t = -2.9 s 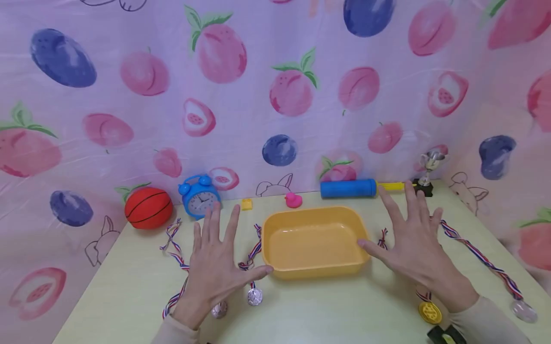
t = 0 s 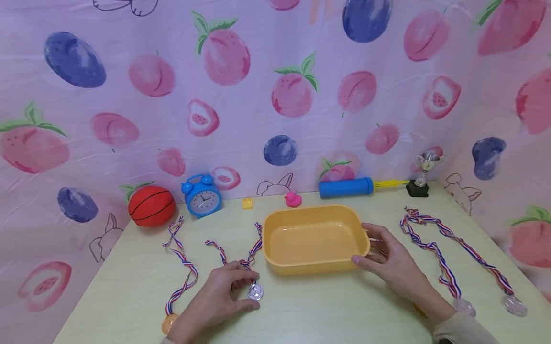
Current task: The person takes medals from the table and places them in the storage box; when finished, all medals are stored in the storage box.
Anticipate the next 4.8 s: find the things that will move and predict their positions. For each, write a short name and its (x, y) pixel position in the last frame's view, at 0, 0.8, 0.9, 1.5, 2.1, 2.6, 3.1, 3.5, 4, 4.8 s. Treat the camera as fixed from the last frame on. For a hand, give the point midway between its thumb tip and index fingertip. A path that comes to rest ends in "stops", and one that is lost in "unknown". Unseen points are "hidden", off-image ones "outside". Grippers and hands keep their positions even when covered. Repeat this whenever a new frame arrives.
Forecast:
silver medal with striped ribbon: (256, 291) (255, 292) (255, 292) (254, 293) (251, 287) (248, 279) (247, 269) (244, 247) (249, 222) (259, 194)
left hand: (262, 281) (261, 284) (262, 284) (263, 287) (259, 279) (257, 271) (255, 261) (252, 240) (256, 217) (266, 193)

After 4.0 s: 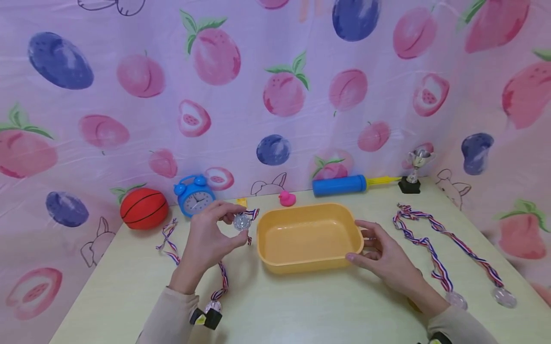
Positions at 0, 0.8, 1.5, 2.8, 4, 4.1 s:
silver medal with striped ribbon: (242, 222) (251, 194) (272, 202) (287, 243) (293, 252) (293, 252)
left hand: (250, 217) (259, 192) (277, 199) (291, 239) (295, 242) (295, 242)

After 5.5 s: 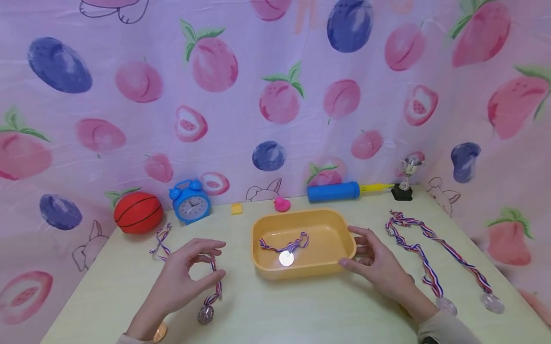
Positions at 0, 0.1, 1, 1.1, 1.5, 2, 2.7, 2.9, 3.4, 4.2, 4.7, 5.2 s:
silver medal with striped ribbon: (206, 313) (206, 313) (206, 313) (206, 313) (206, 313) (207, 313) (207, 298) (207, 292) (208, 281) (219, 246) (230, 228) (237, 212)
left hand: (230, 251) (225, 257) (218, 295) (218, 296) (217, 298) (217, 302) (217, 288) (217, 283) (218, 271) (226, 240) (237, 224) (243, 209)

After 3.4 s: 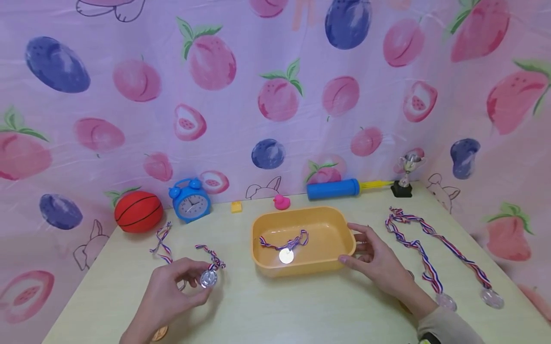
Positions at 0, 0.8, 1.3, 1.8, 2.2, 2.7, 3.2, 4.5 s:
silver medal with striped ribbon: (208, 279) (219, 244) (230, 226) (237, 210) (247, 198) (262, 188) (291, 194) (315, 227)
left hand: (218, 269) (226, 238) (236, 222) (242, 208) (252, 197) (266, 186) (292, 192) (315, 224)

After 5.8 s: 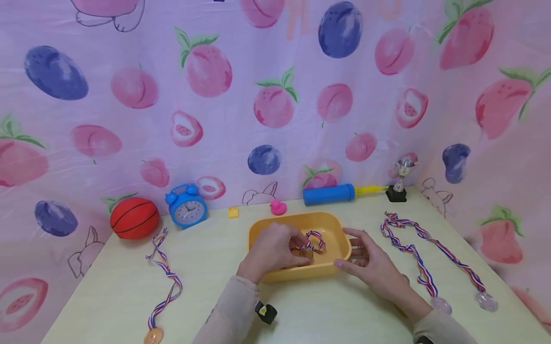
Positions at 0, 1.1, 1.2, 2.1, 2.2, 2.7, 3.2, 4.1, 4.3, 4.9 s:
left hand: (306, 247) (299, 232) (295, 232) (241, 241) (233, 241) (206, 256) (189, 277) (175, 305) (173, 309) (172, 319)

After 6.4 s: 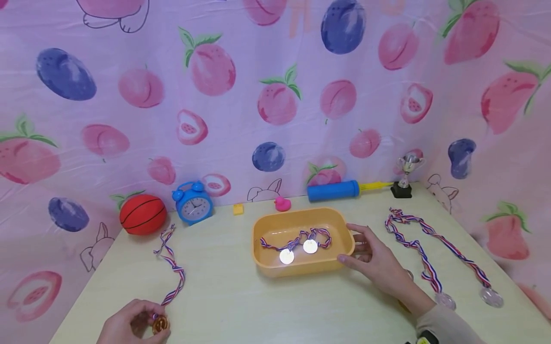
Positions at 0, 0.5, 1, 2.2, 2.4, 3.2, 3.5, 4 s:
bronze medal with striped ribbon: (160, 325) (159, 318) (163, 316) (184, 275) (193, 264) (222, 240) (232, 224) (250, 205)
left hand: (178, 311) (179, 305) (180, 306) (201, 268) (208, 257) (235, 235) (243, 222) (257, 203)

